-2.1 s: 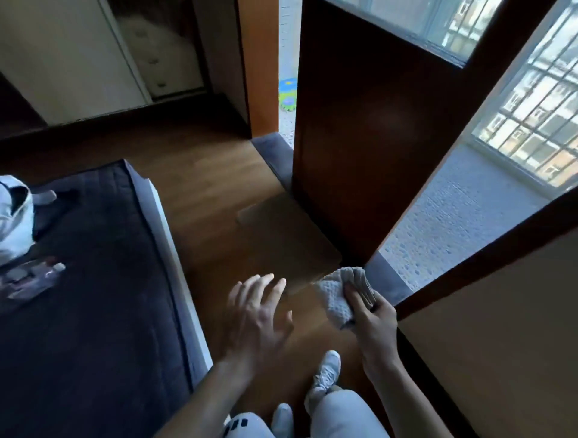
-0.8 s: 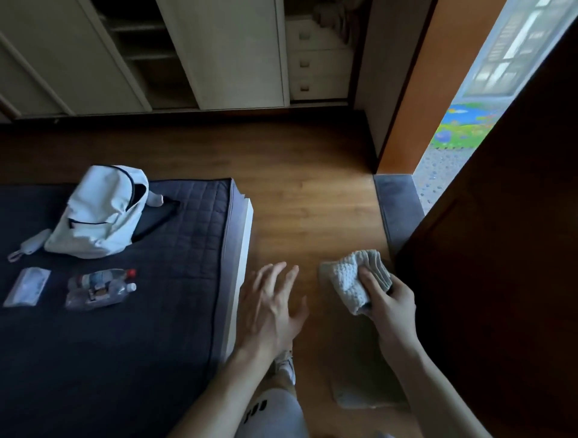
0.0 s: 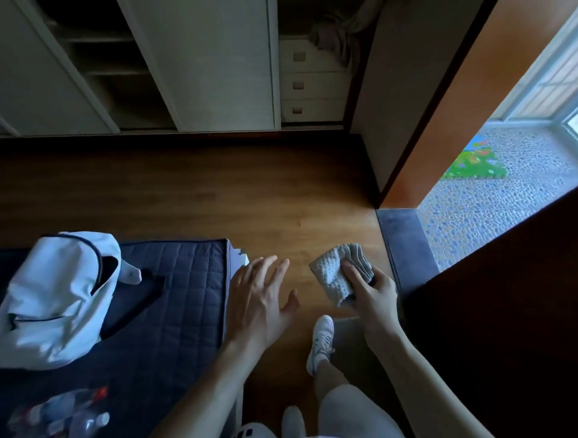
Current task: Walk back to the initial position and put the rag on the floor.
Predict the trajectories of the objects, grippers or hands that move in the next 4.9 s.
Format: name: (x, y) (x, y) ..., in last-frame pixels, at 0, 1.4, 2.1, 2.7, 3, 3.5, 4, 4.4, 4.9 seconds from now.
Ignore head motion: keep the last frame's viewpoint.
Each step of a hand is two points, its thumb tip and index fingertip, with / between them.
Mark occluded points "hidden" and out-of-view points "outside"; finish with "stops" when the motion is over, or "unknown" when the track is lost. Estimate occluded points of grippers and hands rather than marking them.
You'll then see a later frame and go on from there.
light gray rag: (340, 272) (263, 83) (198, 57) (140, 46) (97, 50) (13, 50) outside outside outside
left hand: (292, 293)/(283, 265) (235, 103)/(227, 96) (185, 76)/(174, 74) (132, 56)/(121, 62) (93, 61)/(83, 70) (10, 75)/outside outside outside outside
right hand: (343, 263)/(340, 271) (260, 76)/(263, 85) (194, 52)/(199, 61) (137, 42)/(139, 48) (91, 42)/(99, 54) outside/(17, 56) outside outside outside

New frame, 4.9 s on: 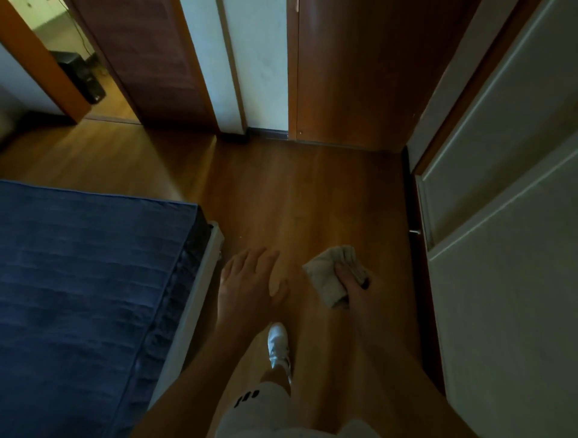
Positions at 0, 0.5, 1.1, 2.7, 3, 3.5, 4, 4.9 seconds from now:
light gray rag: (334, 274) (289, 162) (283, 81) (126, 25) (93, 15) (52, 11) outside outside
left hand: (286, 281)/(274, 257) (253, 177)/(247, 162) (257, 100)/(247, 89) (119, 52)/(106, 51) (83, 27)/(74, 36) (46, 25)/(34, 31) outside outside
right hand: (339, 264)/(335, 273) (293, 152)/(291, 163) (285, 73)/(284, 80) (125, 25)/(123, 20) (92, 13)/(91, 13) (49, 8)/(50, 9) outside outside

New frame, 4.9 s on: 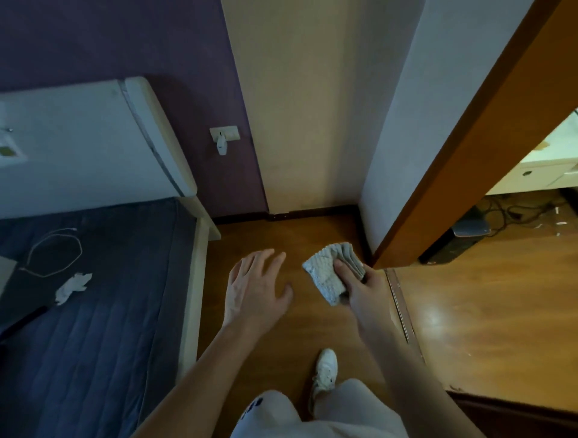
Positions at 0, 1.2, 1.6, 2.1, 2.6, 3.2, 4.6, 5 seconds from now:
light gray rag: (332, 271) (290, 141) (315, 176) (322, 225) (325, 236) (319, 235) (319, 242) (324, 236)
left hand: (289, 283)/(280, 254) (263, 147)/(266, 138) (293, 173)/(297, 166) (313, 228)/(319, 223) (323, 234)/(324, 232) (315, 230)/(313, 229) (311, 245)/(319, 239) (318, 242)/(326, 234)
right hand: (335, 264)/(335, 262) (292, 134)/(293, 139) (316, 172)/(317, 175) (321, 222)/(322, 225) (333, 229)/(325, 233) (324, 237)/(329, 232) (318, 245)/(324, 239) (329, 242)/(332, 233)

